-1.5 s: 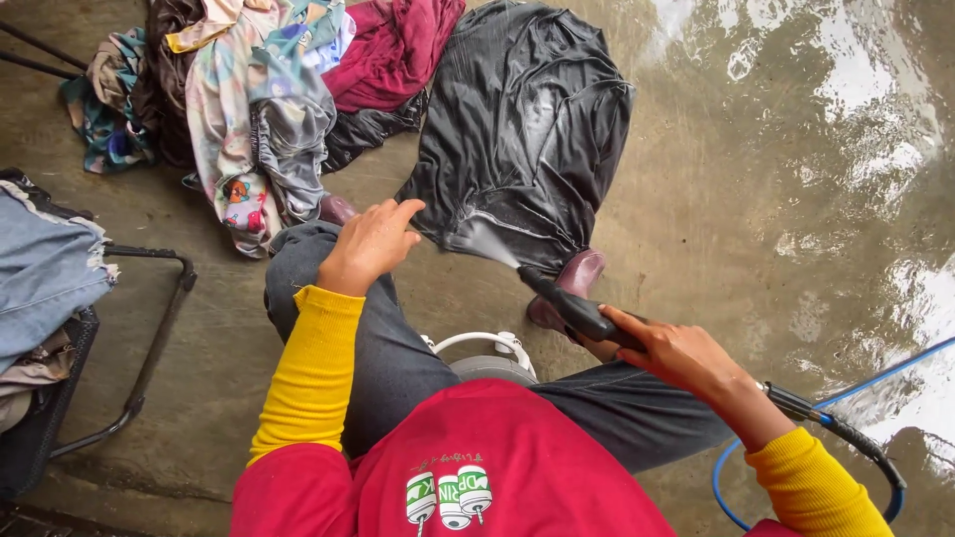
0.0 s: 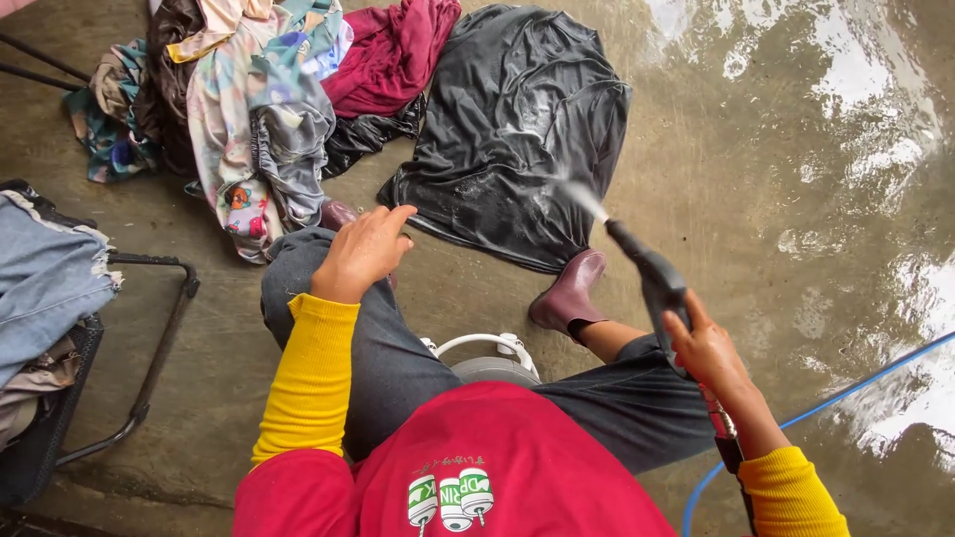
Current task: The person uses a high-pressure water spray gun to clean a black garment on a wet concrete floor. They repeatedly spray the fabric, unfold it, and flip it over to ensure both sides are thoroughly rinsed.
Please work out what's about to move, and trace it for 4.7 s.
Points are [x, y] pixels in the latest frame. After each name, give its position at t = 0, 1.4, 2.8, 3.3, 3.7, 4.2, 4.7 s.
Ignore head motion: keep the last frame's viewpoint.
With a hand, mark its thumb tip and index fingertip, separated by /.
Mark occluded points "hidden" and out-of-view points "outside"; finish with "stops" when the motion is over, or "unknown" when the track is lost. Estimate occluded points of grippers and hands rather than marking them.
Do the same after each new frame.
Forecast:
black T-shirt: [516, 137] [516, 137] [516, 137] [516, 137] [512, 129] [519, 138] [519, 164]
black pressure spray gun: [661, 280] [689, 264] [606, 294] [626, 305] [617, 296] [636, 298] [633, 314]
left hand: [408, 242]/[411, 211] [409, 242]/[413, 211] [454, 253]/[456, 237] [485, 248]/[494, 241] [482, 247]/[489, 245] [501, 282]/[500, 283] [477, 292]/[493, 273]
right hand: [661, 320]/[674, 292] [684, 304]/[693, 283] [611, 332]/[628, 301] [624, 344]/[649, 310] [622, 341]/[645, 305] [636, 345]/[660, 311] [632, 362]/[656, 325]

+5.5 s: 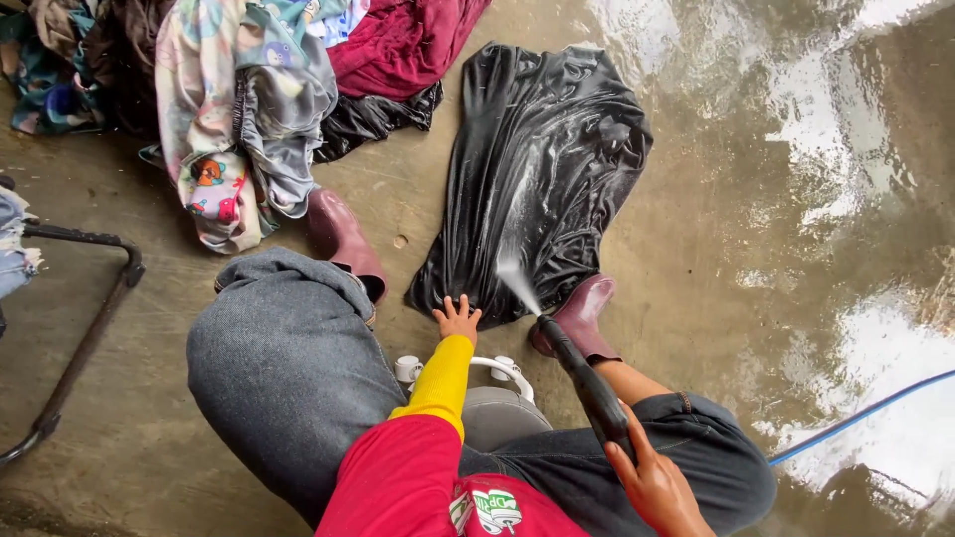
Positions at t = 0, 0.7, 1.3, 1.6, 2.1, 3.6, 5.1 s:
black pressure spray gun: [600, 400] [575, 382] [572, 376] [542, 401] [538, 392] [611, 286] [557, 359]
left hand: [466, 329]/[478, 310] [466, 327]/[479, 311] [459, 335]/[467, 316] [457, 336]/[465, 320] [457, 337]/[463, 320] [491, 320]/[493, 305] [492, 337]/[493, 328]
right hand: [610, 448]/[623, 400] [592, 435]/[603, 390] [583, 431]/[597, 382] [564, 447]/[569, 401] [557, 438]/[561, 393] [621, 340]/[632, 310] [575, 403]/[584, 365]

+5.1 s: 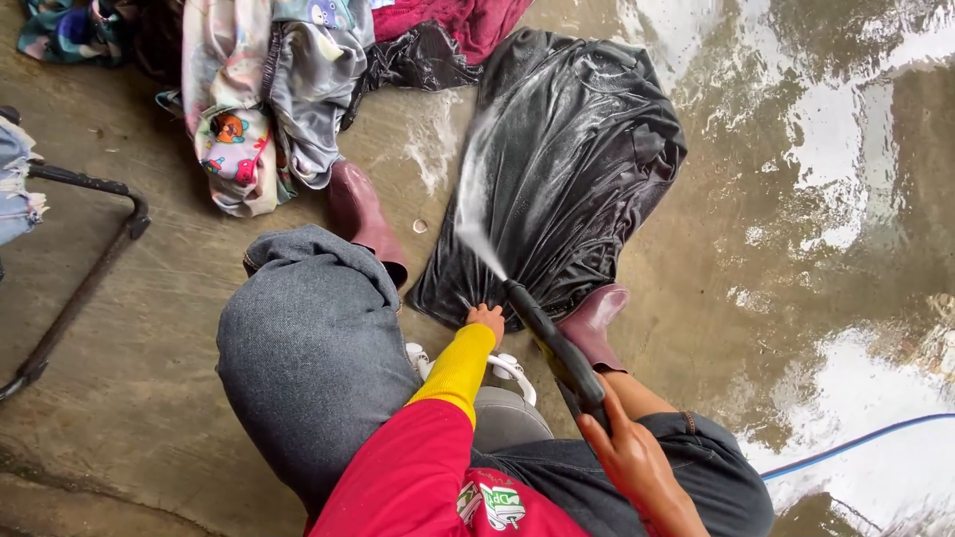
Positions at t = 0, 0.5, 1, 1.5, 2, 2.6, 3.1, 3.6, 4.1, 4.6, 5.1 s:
black T-shirt: [561, 172] [559, 174] [559, 171] [557, 193] [561, 173] stops
black pressure spray gun: [573, 370] [587, 357] [591, 331] [599, 344] [604, 335] [616, 350] [606, 357] [620, 365] [638, 324] [591, 254] [585, 310]
right hand: [587, 418]/[599, 380] [597, 410]/[607, 379] [599, 384]/[613, 337] [608, 383]/[625, 338] [612, 383]/[625, 344] [627, 397]/[636, 365] [616, 402]/[623, 380] [626, 417]/[641, 391] [635, 383]/[644, 354] [590, 305]/[607, 269] [598, 361]/[611, 314]

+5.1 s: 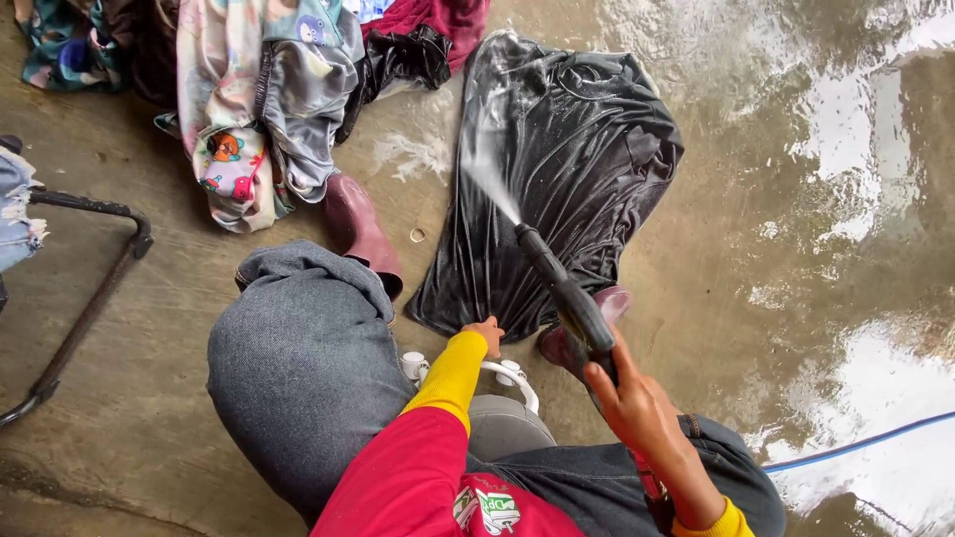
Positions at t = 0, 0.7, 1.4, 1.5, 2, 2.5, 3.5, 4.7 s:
black pressure spray gun: [582, 316] [641, 311] [659, 394] [677, 378] [649, 393] [724, 358] [687, 396] [702, 383]
left hand: [497, 352]/[502, 334] [491, 348]/[501, 336] [526, 336]/[537, 324] [524, 348]/[534, 329] [525, 353]/[528, 336] [527, 357]/[512, 353] [540, 357]/[546, 341] [531, 360]/[536, 351]
right hand: [595, 368]/[608, 319] [636, 374]/[659, 332] [665, 441]/[678, 410] [680, 429]/[690, 407] [659, 440]/[671, 401] [713, 414]/[712, 408] [687, 449]/[698, 427] [700, 430]/[707, 420]

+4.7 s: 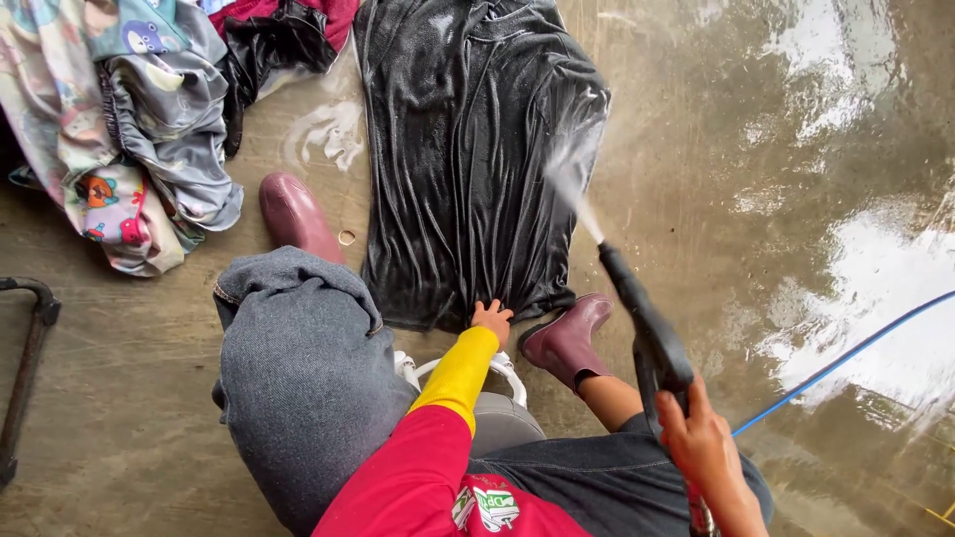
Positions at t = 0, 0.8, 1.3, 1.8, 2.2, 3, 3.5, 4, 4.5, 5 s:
black T-shirt: [476, 152] [473, 156] [475, 156] [473, 155] [471, 153] [464, 156] [472, 143] [451, 137] [448, 134] [503, 100]
black pressure spray gun: [662, 349] [672, 338] [650, 346] [615, 330] [571, 352] [599, 244] [669, 261] [598, 283] [572, 290] [572, 290]
left hand: [501, 342]/[507, 330] [499, 344]/[507, 329] [499, 342]/[507, 330] [491, 340]/[499, 327] [480, 341]/[493, 323] [464, 325]/[462, 330] [392, 190]/[400, 187] [433, 219]/[438, 214] [515, 229]/[525, 223] [724, 42]/outside
right hand: [664, 400]/[673, 385] [668, 394]/[671, 384] [659, 399]/[664, 378] [623, 395]/[637, 341] [587, 409]/[597, 357] [599, 300]/[614, 265] [653, 280]/[677, 267] [560, 305]/[562, 276] [442, 284]/[461, 262] [538, 240]/[531, 229]

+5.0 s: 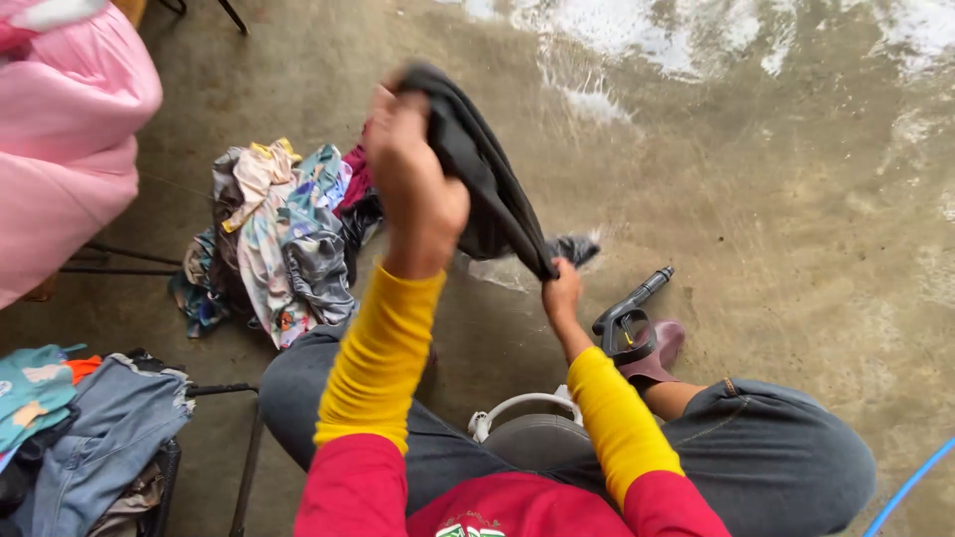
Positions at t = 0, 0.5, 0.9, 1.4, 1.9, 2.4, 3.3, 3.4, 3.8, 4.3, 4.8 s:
black T-shirt: [480, 182] [510, 143] [489, 223] [531, 172] [526, 70] [514, 218] stops
black pressure spray gun: [621, 310] [621, 310] [621, 310] [621, 310] [621, 310] [618, 309] [745, 244] [747, 248] [698, 258] [754, 259] [690, 312]
left hand: [416, 100]/[414, 82] [121, 56]/[114, 46] [257, 171]/[262, 159] [290, 82]/[296, 57] [192, 92]/[212, 72] [381, 256]/[387, 226] [415, 264]/[421, 233] [411, 267]/[422, 235] [412, 270]/[420, 240] [422, 256]/[424, 228] [431, 258]/[434, 227]
right hand: [556, 272]/[549, 265] [792, 83]/[776, 76] [842, 211]/[861, 239] [868, 137]/[844, 103] unknown

